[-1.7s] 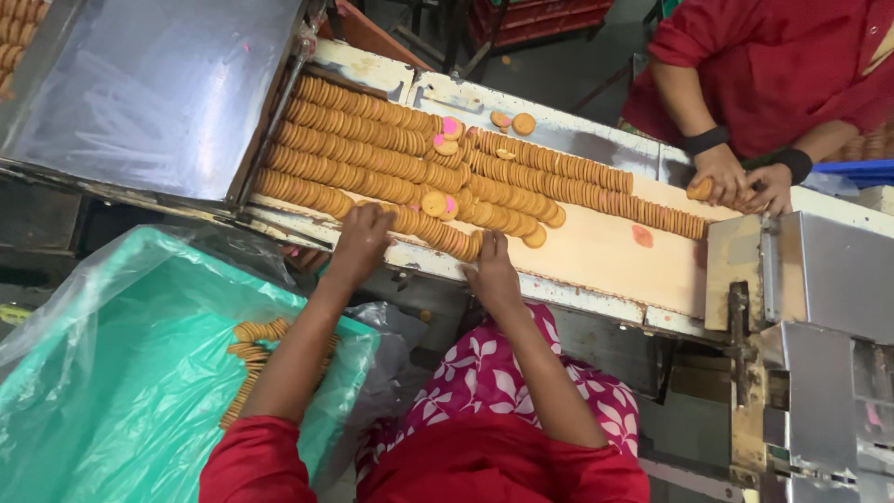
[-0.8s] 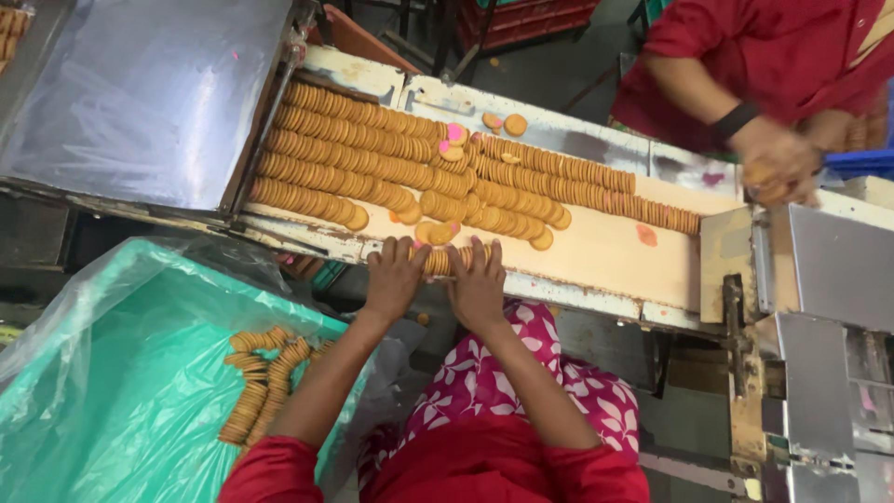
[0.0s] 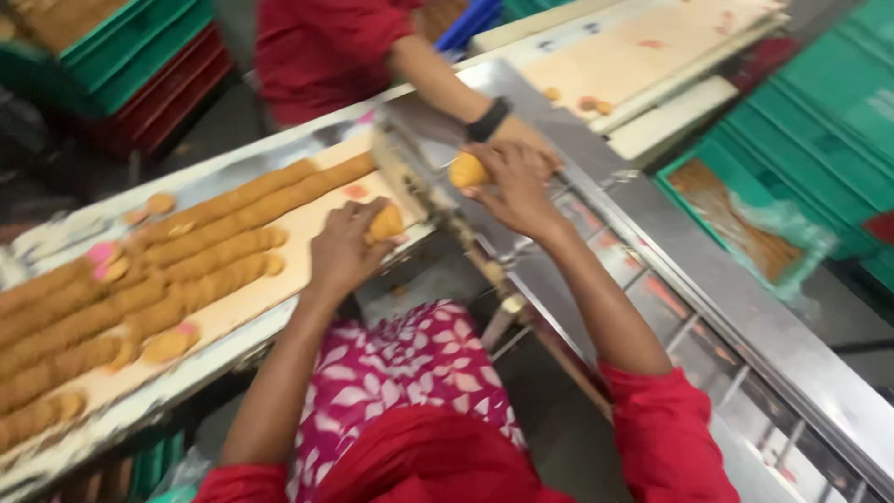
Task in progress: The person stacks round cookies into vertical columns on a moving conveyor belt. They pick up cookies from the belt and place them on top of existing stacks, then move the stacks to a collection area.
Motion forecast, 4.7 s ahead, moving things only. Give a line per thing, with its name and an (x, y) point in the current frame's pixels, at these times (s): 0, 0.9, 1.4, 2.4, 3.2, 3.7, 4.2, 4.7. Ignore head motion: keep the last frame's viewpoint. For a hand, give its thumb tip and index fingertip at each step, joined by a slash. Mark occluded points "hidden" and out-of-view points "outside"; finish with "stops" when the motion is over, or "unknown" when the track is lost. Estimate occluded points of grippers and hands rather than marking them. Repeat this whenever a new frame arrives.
stack of round cookies: (469, 170) (658, 293) (649, 300) hidden hidden hidden hidden hidden
stack of round cookies: (383, 222) (589, 202) (605, 253) hidden hidden hidden hidden hidden
stack of round cookies: (230, 277) (230, 277) (230, 277) (247, 253) (599, 223) (617, 293) hidden hidden
stack of round cookies: hidden hidden hidden (182, 285) (278, 324) (286, 294) (237, 324) (230, 323)
stack of round cookies: hidden hidden hidden hidden (294, 221) (294, 221) (309, 215) (257, 225)
left hand: (400, 245)/(383, 205) (562, 219)/(550, 182) (434, 329)/(435, 291) (211, 293)/(188, 270) (288, 326)/(277, 306) (296, 303)/(292, 284) (254, 328)/(241, 309) (241, 327)/(229, 311)
right hand: (470, 199)/(473, 154) (677, 279)/(653, 238) (442, 232)/(426, 222) (244, 283)/(232, 253) (604, 239)/(606, 207) (606, 264)/(604, 238) (315, 230)/(321, 195) (255, 249)/(235, 220)

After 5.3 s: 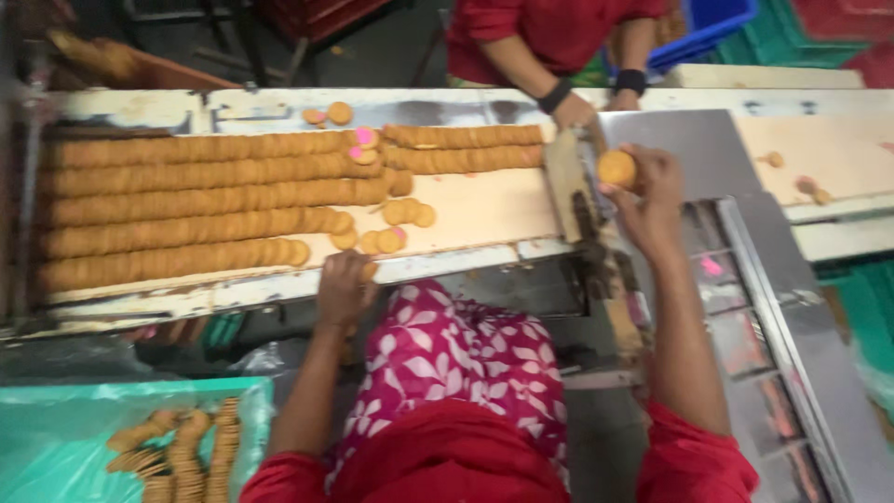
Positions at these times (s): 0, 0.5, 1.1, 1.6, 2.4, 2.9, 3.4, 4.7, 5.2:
stack of round cookies: (365, 271) (388, 299) (374, 315) (325, 331) (310, 331) (314, 329) (417, 320) (344, 336) (361, 308)
stack of round cookies: (617, 169) (707, 275) (740, 350) hidden hidden hidden hidden hidden hidden
stack of round cookies: hidden hidden hidden (327, 208) (326, 201) (352, 192) (693, 201) (763, 393) hidden
left hand: (367, 285)/(362, 264) (394, 307)/(390, 286) (370, 316)/(376, 303) (314, 326)/(324, 314) (298, 325)/(308, 314) (306, 321)/(314, 309) (413, 312)/(421, 304) (339, 328)/(348, 319) (357, 300)/(365, 291)
right hand: (604, 195)/(623, 162) (704, 300)/(705, 259) (428, 260)/(417, 234) (365, 239)/(365, 199) (299, 220)/(304, 188) (335, 209)/(336, 180) (684, 224)/(708, 192) (448, 187)/(447, 153) (446, 188)/(449, 155)

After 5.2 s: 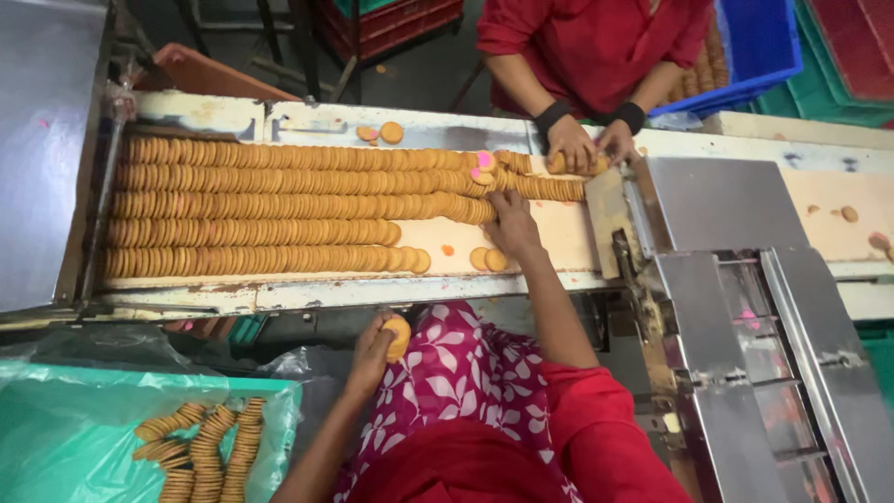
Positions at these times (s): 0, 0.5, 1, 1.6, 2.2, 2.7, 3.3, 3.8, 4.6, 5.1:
stack of round cookies: (394, 337) (668, 264) (810, 400) (792, 452) outside outside hidden hidden hidden hidden
small bunch of round cookies: (492, 211) (668, 263) hidden hidden hidden hidden hidden hidden hidden hidden
stack of round cookies: hidden hidden hidden hidden hidden hidden (425, 257) (407, 256) (424, 253) (447, 260)
stack of round cookies: hidden hidden hidden hidden hidden hidden (369, 258) (329, 253) (373, 251) (378, 262)
left hand: (391, 329)/(399, 319) (637, 267)/(642, 237) (772, 405)/(782, 370) (550, 392)/(557, 357) (450, 347)/(449, 322) (420, 327)/(421, 303) (446, 264)/(467, 241) (286, 262)/(304, 240) (393, 282)/(379, 240) (403, 280)/(398, 246)
right hand: (487, 224)/(492, 192) (670, 281)/(675, 246) (810, 399)/(809, 370) (833, 453)/(834, 421) outside (869, 491)/(889, 482) (485, 264)/(486, 238) (430, 279)/(439, 243) stops

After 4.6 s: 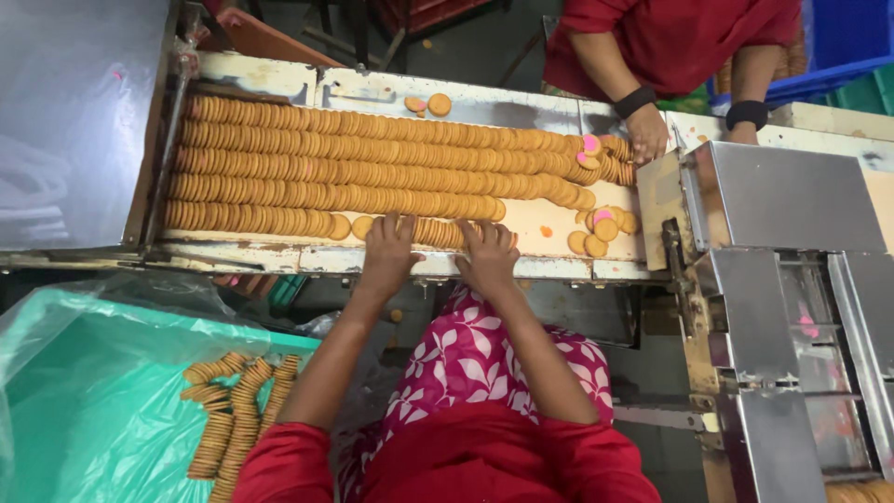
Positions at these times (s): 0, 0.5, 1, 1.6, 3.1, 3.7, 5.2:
stack of round cookies: (458, 235) (481, 243) outside outside hidden hidden hidden
stack of round cookies: (408, 229) (412, 241) (776, 316) (862, 399) hidden hidden hidden
stack of round cookies: hidden hidden hidden hidden (514, 222) (527, 246) outside
stack of round cookies: hidden hidden hidden hidden (481, 213) (488, 244) outside
left hand: (426, 261)/(413, 219) (436, 260)/(433, 226) (782, 351)/(805, 304) (832, 412)/(877, 366) (444, 221)/(459, 198) (488, 255)/(492, 224) (725, 355)/(736, 352)
right hand: (463, 261)/(467, 225) (464, 256)/(473, 220) (850, 419)/(893, 386) outside (506, 237)/(525, 202) (502, 262)/(512, 230) (805, 415)/(808, 398)

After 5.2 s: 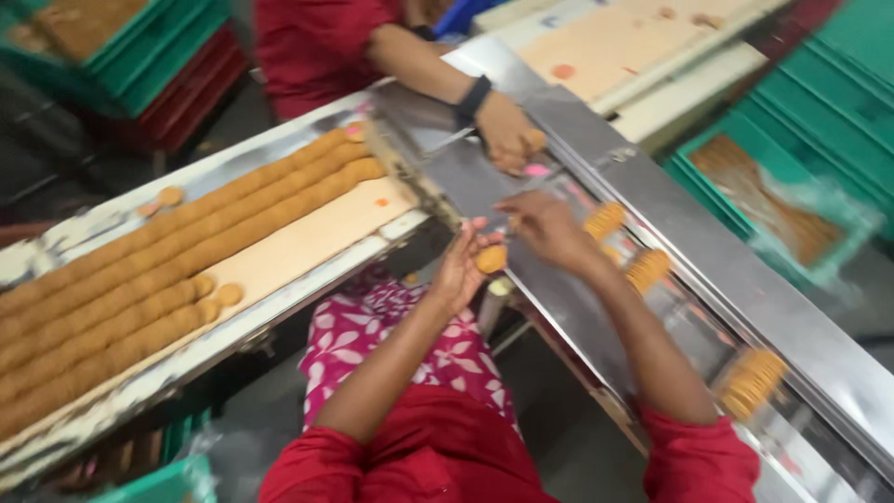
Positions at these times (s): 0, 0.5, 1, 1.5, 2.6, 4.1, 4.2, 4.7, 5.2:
stack of round cookies: hidden (332, 174) (306, 198) (333, 199) (593, 222) hidden hidden hidden hidden
stack of round cookies: hidden (272, 204) (259, 211) (293, 219) (551, 176) hidden hidden hidden hidden
small bunch of round cookies: hidden hidden hidden hidden hidden (397, 205) (350, 220) (299, 239) (328, 209)
left hand: (466, 227)/(478, 219) (254, 268)/(256, 255) (244, 233)/(243, 208) (310, 232)/(292, 202) (558, 186)/(549, 161) (409, 229)/(376, 196) (342, 245)/(309, 218) (284, 268)/(267, 240) (298, 229)/(290, 226)
right hand: (512, 228)/(504, 216) (351, 206)/(348, 175) (332, 205)/(316, 177) (330, 219)/(319, 187) (578, 238)/(565, 206) (407, 201)/(396, 184) (350, 215)/(341, 200) (299, 236)/(298, 227) (324, 219)/(331, 200)

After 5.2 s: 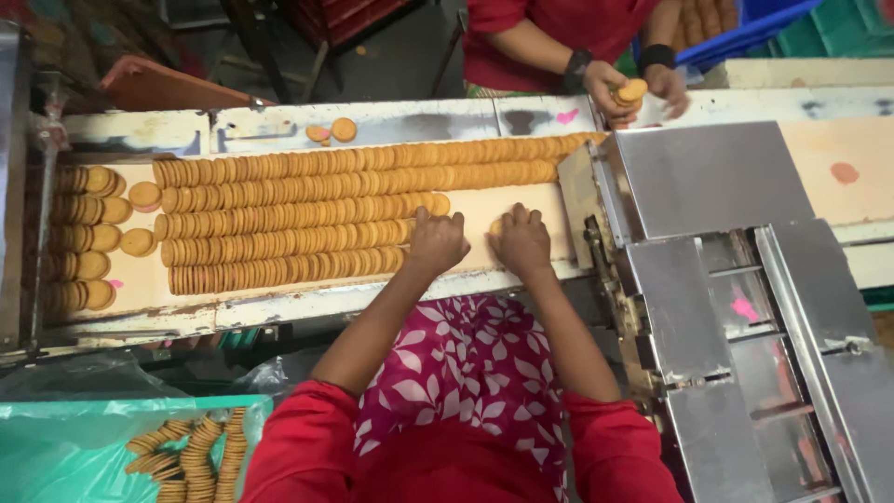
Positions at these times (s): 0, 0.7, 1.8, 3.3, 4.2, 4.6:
small bunch of round cookies: (499, 229) (446, 254) hidden hidden hidden hidden
stack of round cookies: hidden hidden (469, 264) outside hidden hidden
stack of round cookies: (377, 261) (377, 261) (430, 272) (880, 421) hidden hidden
row of round cookies: hidden hidden (412, 217) (412, 217) (444, 231) (474, 235)
left hand: (460, 237)/(454, 229) (424, 276)/(423, 250) (436, 281)/(432, 249) (830, 423)/(827, 366) (395, 248)/(395, 226) (447, 258)/(446, 228)
right hand: (488, 238)/(506, 221) (440, 270)/(444, 243) (453, 282)/(456, 247) outside (515, 236)/(513, 222) (500, 252)/(502, 214)

